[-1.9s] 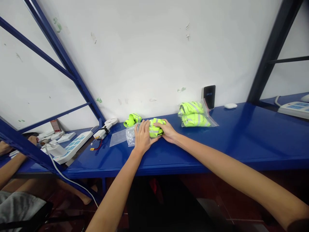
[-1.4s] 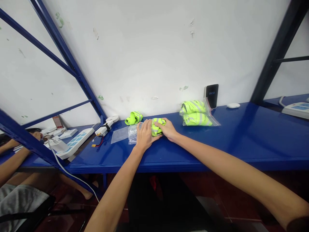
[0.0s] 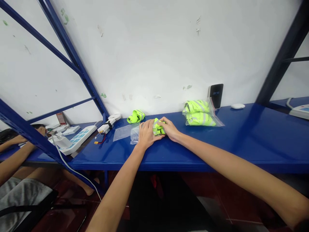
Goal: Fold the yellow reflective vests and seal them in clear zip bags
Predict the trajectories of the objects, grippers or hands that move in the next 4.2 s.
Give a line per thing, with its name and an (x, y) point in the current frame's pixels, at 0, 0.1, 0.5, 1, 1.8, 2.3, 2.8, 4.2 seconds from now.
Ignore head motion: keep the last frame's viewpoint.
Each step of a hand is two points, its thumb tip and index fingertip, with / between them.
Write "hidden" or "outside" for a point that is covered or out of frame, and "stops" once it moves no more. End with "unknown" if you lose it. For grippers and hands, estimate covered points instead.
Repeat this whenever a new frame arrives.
yellow reflective vest: (156, 128) (156, 128) (156, 129) (156, 129) (150, 132) (155, 132) (154, 131) (155, 128)
clear zip bag: (138, 134) (138, 134) (138, 135) (145, 133) (149, 133) (154, 131) (154, 130) (154, 126)
left hand: (162, 134)/(155, 120) (162, 134)/(156, 120) (162, 135)/(155, 120) (163, 137)/(158, 121) (169, 138)/(168, 129) (163, 134)/(158, 124) (163, 134)/(163, 122) unknown
right hand: (158, 122)/(160, 124) (158, 124)/(159, 123) (160, 128)/(154, 124) (161, 129)/(158, 121) (160, 135)/(156, 129) (162, 133)/(157, 129) (161, 129)/(162, 123) (162, 116)/(162, 120)

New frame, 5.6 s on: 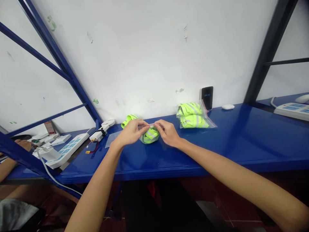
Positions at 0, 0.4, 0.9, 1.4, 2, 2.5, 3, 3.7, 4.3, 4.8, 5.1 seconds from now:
yellow reflective vest: (150, 135) (151, 135) (150, 135) (151, 135) (151, 137) (152, 135) (151, 136) (152, 137) (152, 138) (156, 142) (156, 142)
clear zip bag: (150, 133) (150, 133) (150, 134) (151, 133) (151, 135) (151, 135) (151, 135) (151, 136) (152, 139) (156, 143) (156, 144)
left hand: (150, 127)/(151, 129) (150, 127)/(150, 132) (149, 127)/(150, 131) (150, 126)/(149, 132) (151, 130)/(151, 133) (150, 130)/(149, 132) (151, 131)/(149, 131) (151, 134)/(151, 136) (155, 154)/(154, 156) (151, 159)/(146, 162) (150, 159)/(144, 160)
right hand: (156, 125)/(153, 127) (155, 126)/(153, 126) (156, 124)/(153, 127) (156, 125)/(154, 128) (153, 128)/(152, 129) (155, 126)/(152, 129) (155, 127)/(153, 129) (154, 133)/(153, 133) (161, 150)/(164, 151) (169, 154)/(173, 153) (167, 156)/(173, 155)

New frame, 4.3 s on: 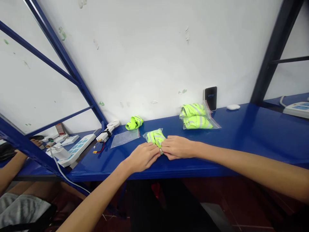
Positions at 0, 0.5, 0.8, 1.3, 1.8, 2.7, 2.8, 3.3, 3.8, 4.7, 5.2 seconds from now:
yellow reflective vest: (156, 139) (159, 142) (159, 143) (159, 143) (164, 119) (166, 117) stops
clear zip bag: (156, 140) (159, 144) (160, 144) (160, 145) (165, 119) (169, 118) stops
yellow reflective vest: (134, 122) (134, 122) (134, 122) (134, 122) (134, 122) (133, 125) (135, 126) (145, 129) (158, 136) (159, 138) (158, 139)
clear zip bag: (126, 137) (126, 137) (126, 137) (126, 137) (126, 137) (114, 143) (115, 143) (125, 140) (122, 140) stops
left hand: (159, 154)/(157, 156) (155, 159)/(150, 162) (154, 159)/(148, 160) (158, 159)/(152, 158) (143, 135)/(143, 131) (132, 136)/(133, 134) (129, 136)/(131, 134) (134, 134)/(136, 134) (147, 133)/(151, 132) (152, 142)/(157, 132) (153, 133)/(152, 126)
right hand: (165, 150)/(168, 151) (172, 154)/(176, 153) (171, 157)/(177, 156) (173, 154)/(176, 153) (165, 128)/(160, 124) (132, 131)/(130, 123) (133, 131)/(132, 124) (147, 131)/(145, 129) (156, 133)/(156, 128) (168, 141)/(159, 128) (163, 126)/(159, 125)

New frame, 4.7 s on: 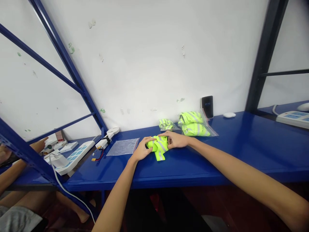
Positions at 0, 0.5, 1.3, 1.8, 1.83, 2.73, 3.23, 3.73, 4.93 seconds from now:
yellow reflective vest: (158, 145) (157, 146) (161, 156) (162, 161) (162, 162) (161, 164) (162, 170) (161, 169) (161, 172)
left hand: (151, 148)/(156, 139) (152, 140)/(151, 133) (158, 136)/(160, 133) (155, 137)/(157, 131) (154, 137)/(157, 131) (156, 137)/(152, 129) (149, 132)/(154, 136) (146, 131)/(154, 133) (159, 140)/(158, 135)
right hand: (168, 148)/(158, 135) (162, 133)/(158, 132) (167, 127)/(166, 125) (167, 126)/(165, 133) (166, 126)/(165, 133) unknown

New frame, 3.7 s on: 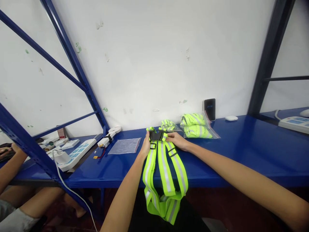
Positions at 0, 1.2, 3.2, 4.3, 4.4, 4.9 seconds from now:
yellow reflective vest: (163, 169) (163, 172) (160, 168) (164, 168) (164, 167) (158, 164)
left hand: (148, 131)/(156, 134) (162, 141)/(160, 135) unknown
right hand: (163, 140)/(161, 139) (163, 140)/(163, 138) (158, 135)/(155, 130) (161, 138)/(160, 127) (161, 138)/(160, 127) (162, 136)/(160, 133)

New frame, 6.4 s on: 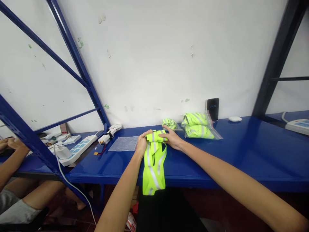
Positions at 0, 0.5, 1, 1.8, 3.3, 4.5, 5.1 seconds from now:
yellow reflective vest: (154, 156) (158, 151) (163, 149) (161, 146) (155, 147) (160, 143) (161, 136)
left hand: (151, 137)/(152, 133) (149, 130)/(153, 128) (153, 133)/(158, 130) (158, 139)/(154, 128) (145, 135)/(147, 133) (146, 130)/(150, 127) (159, 134)/(156, 127)
right hand: (159, 134)/(162, 126) (160, 132)/(160, 124) (163, 129)/(163, 122) (161, 137)/(160, 129) (158, 135)/(157, 134) (160, 135)/(160, 124) (161, 132)/(162, 124)

